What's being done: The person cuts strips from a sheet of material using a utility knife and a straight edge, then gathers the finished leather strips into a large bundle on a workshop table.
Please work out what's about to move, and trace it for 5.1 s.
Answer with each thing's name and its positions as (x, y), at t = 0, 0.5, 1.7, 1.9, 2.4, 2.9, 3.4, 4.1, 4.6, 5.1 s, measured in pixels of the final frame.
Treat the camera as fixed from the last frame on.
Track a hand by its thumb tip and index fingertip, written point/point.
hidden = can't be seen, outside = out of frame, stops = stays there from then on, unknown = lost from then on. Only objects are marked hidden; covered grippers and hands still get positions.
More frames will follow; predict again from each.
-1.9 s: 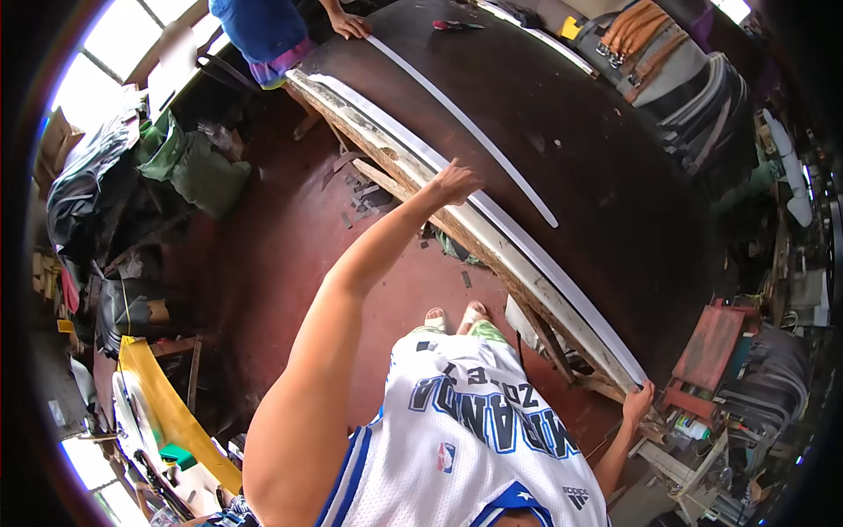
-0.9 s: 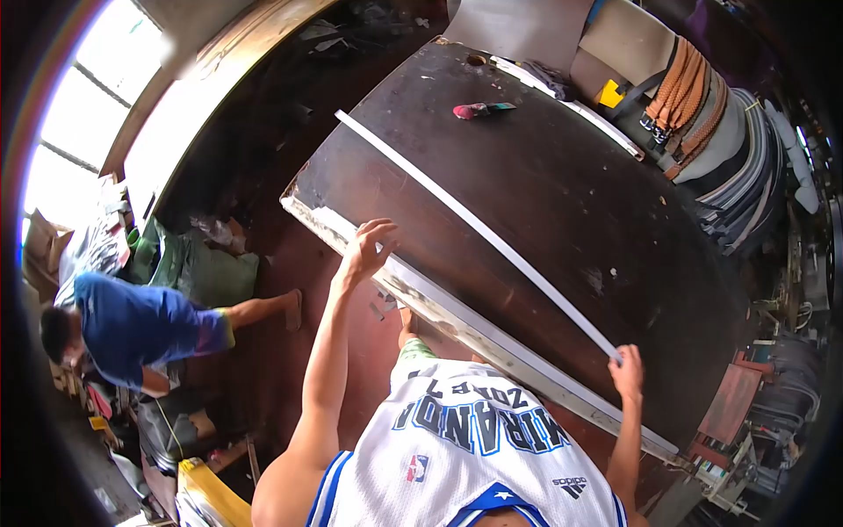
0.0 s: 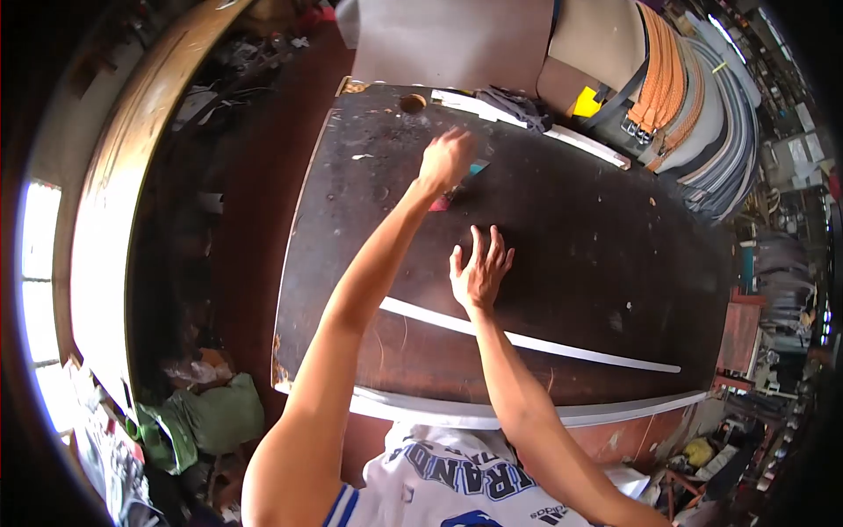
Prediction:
small white chalk piece: hidden hidden (372, 139) (365, 134) (390, 128) (397, 133) (398, 127) (407, 124) (417, 142) (442, 126)
left hand: (472, 147)/(476, 141) (486, 124)/(489, 116) (372, 141)/(371, 137) (365, 134)/(364, 130) (392, 127)/(392, 121) (395, 136)/(394, 130) (401, 130)/(399, 124) (409, 130)/(408, 124) (413, 147)/(412, 139) (390, 175)/(380, 158)

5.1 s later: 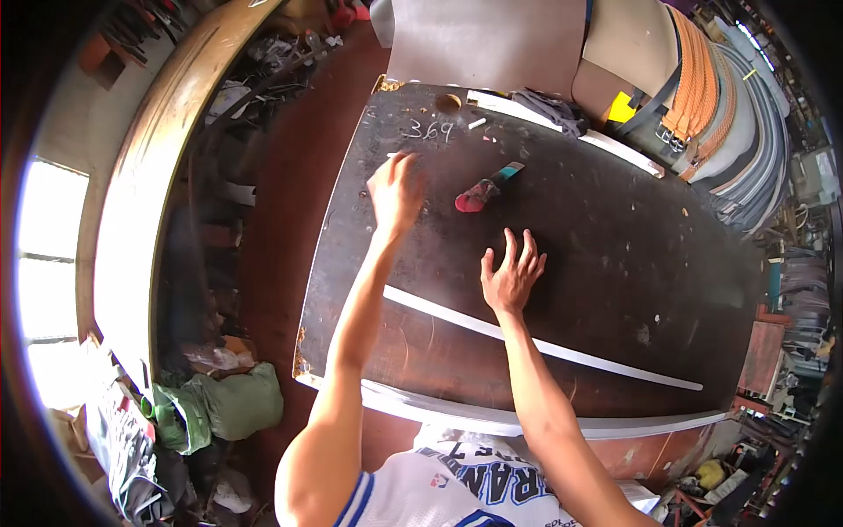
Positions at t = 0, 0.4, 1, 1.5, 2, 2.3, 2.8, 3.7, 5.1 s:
single long white strip: (543, 347) (543, 347) (543, 347) (543, 347) (543, 347) (543, 347) (543, 347) (543, 347) (626, 384)
stack of long white strips: (507, 420) (507, 420) (507, 420) (507, 420) (539, 402) (540, 393) (536, 362) (558, 364) (579, 376)
left hand: (425, 173)/(415, 156) (355, 330)/(350, 328) (505, 341)/(511, 325) (469, 414)/(485, 384) (398, 390)/(404, 374) (411, 391)/(417, 376) (402, 376)/(399, 360) (469, 388)/(478, 374) (478, 454)/(492, 437)
right hand: (491, 252)/(511, 230) (495, 264)/(506, 244) (605, 377)/(613, 367) (570, 438)/(583, 409) (561, 420)/(562, 410) (559, 412)/(562, 402) (511, 377)/(516, 368) (531, 399)/(537, 385) (659, 398)/(657, 390)

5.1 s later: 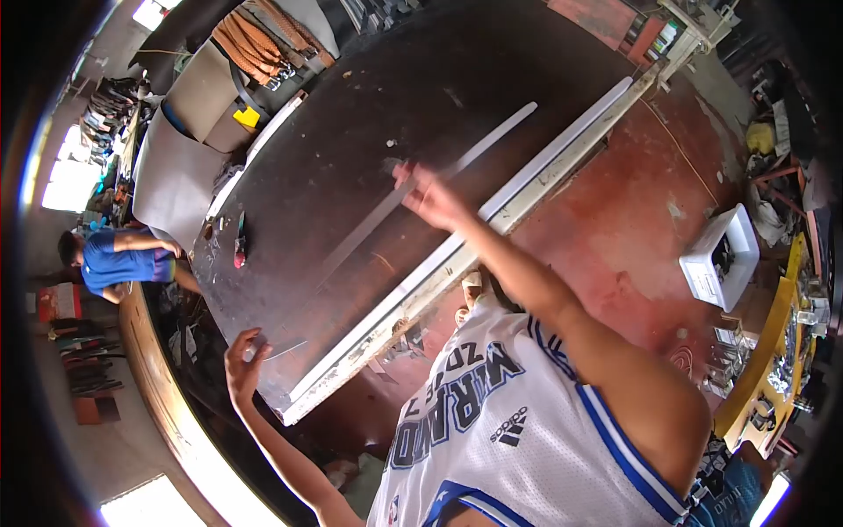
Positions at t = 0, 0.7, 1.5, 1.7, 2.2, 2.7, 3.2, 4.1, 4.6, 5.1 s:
single long white strip: (395, 198) (476, 175) (537, 171) (542, 168) (542, 168) (540, 169) (524, 182) (489, 226) (477, 214) (443, 226)
stack of long white strips: (444, 252) (444, 252) (444, 252) (540, 174) (541, 174) (538, 174) (524, 187) (491, 234) (479, 216) (445, 227)
left hand: (269, 349)/(258, 332) (296, 341)/(300, 343) (341, 347)/(340, 347) (348, 344)/(346, 344) (354, 349)/(351, 348) (356, 349)/(354, 349) (363, 352)/(352, 346) (351, 350)/(338, 340) (356, 338)/(346, 329) (341, 344)/(321, 327)
right hand: (420, 166)/(409, 166) (610, 59)/(599, 54) (619, 87)/(619, 90) (623, 86)/(623, 89) (621, 91)/(622, 95) (621, 91)/(623, 95) (631, 93)/(623, 83) (573, 137)/(552, 121) (544, 162)/(530, 153) (520, 176)/(496, 160)

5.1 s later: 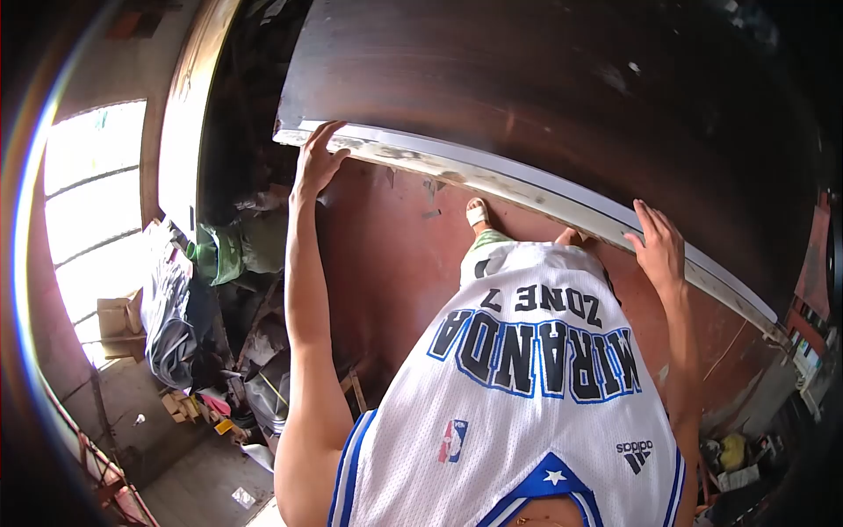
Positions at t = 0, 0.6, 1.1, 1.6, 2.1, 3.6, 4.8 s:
single long white strip: (533, 175) (553, 155) (548, 142) (545, 122) (555, 128) (533, 169) (549, 172)
stack of long white strips: (533, 178) (554, 158) (549, 144) (546, 125) (555, 131) (534, 172) (550, 177)
knife with red wrapped handle and teal blade: outside outside outside outside outside (384, 72) (482, 173)
left hand: (347, 148)/(345, 119) (470, 128)/(478, 101) (437, 237)/(434, 235) (480, 282)/(481, 279) (438, 224)/(439, 219) (396, 114)/(386, 97) (484, 221)/(480, 179)
right hand: (631, 235)/(638, 201) (676, 229)/(684, 198) (514, 145)/(514, 128) (532, 128)/(537, 113) (546, 139)/(540, 106) (523, 174)/(524, 156) (521, 169)/(522, 163)

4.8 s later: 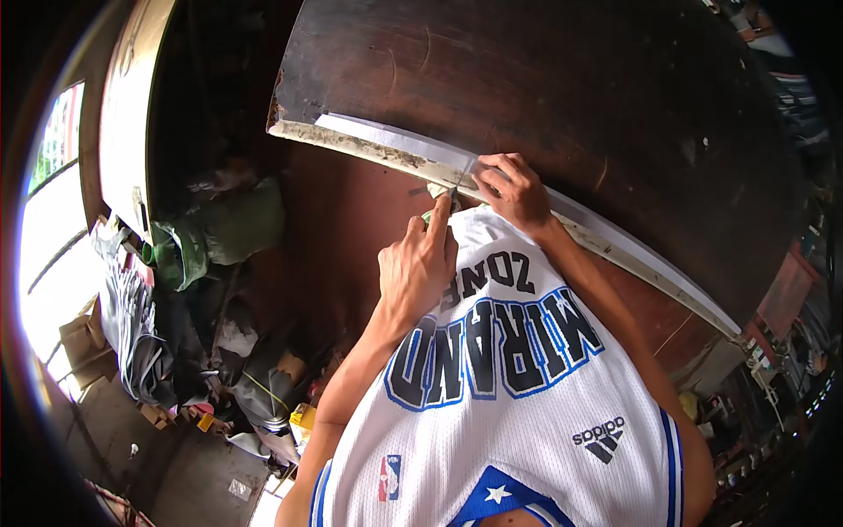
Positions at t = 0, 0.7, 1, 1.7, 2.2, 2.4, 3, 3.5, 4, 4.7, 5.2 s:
single long white strip: (507, 180) (505, 184) (512, 179) (509, 180) (507, 188) (505, 188) (501, 191) (486, 191) (490, 187) (500, 188) (494, 183)
stack of long white strips: (507, 184) (505, 188) (512, 183) (509, 184) (507, 191) (505, 192) (499, 194) (484, 195) (488, 190) (498, 192) (492, 188)
left hand: (446, 236)/(444, 198) (431, 239)/(429, 200) (443, 239)/(444, 200) (449, 236)/(448, 197) (440, 243)/(441, 206) (440, 243)/(441, 207) (443, 239)/(443, 203) (440, 246)/(435, 203) (436, 234)/(437, 197) (450, 232)/(447, 191) (435, 251)/(435, 212)
right hand: (480, 179)/(482, 174) (484, 186)/(482, 169) (488, 177)/(488, 167) (483, 178)/(485, 171) (473, 188)/(472, 179) (472, 189)/(473, 183) (470, 197)/(468, 189) (463, 207)/(456, 190) (462, 201)/(459, 190) (470, 192)/(469, 187) (467, 192)/(465, 185)

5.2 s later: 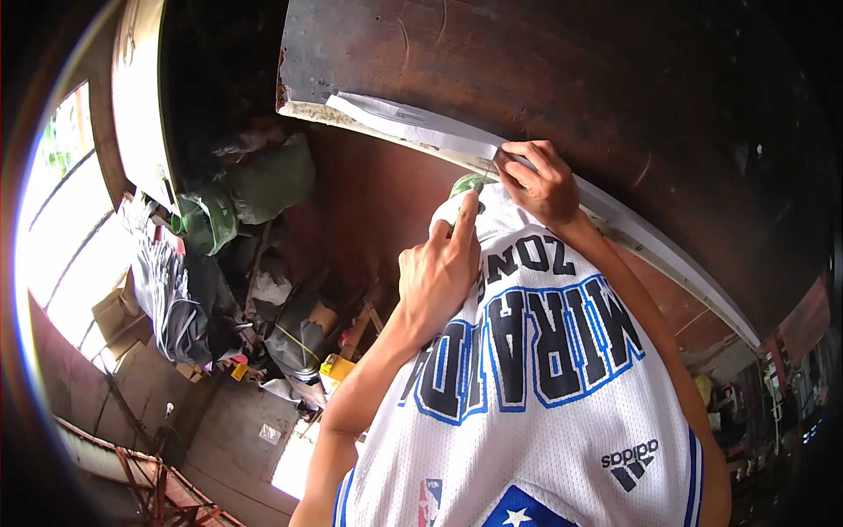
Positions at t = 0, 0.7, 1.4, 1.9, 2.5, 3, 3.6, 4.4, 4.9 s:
knife with red wrapped handle and teal blade: (477, 191) (474, 187) (485, 169) (485, 174) (468, 205) (469, 202) (470, 198) (472, 194) (482, 183)
left hand: (469, 236)/(469, 195) (468, 236)/(471, 190) (482, 211)/(480, 171) (478, 217)/(479, 174) (457, 249)/(460, 212) (459, 245)/(463, 208) (466, 249)/(464, 202) (464, 252)/(464, 200) (476, 233)/(475, 184)

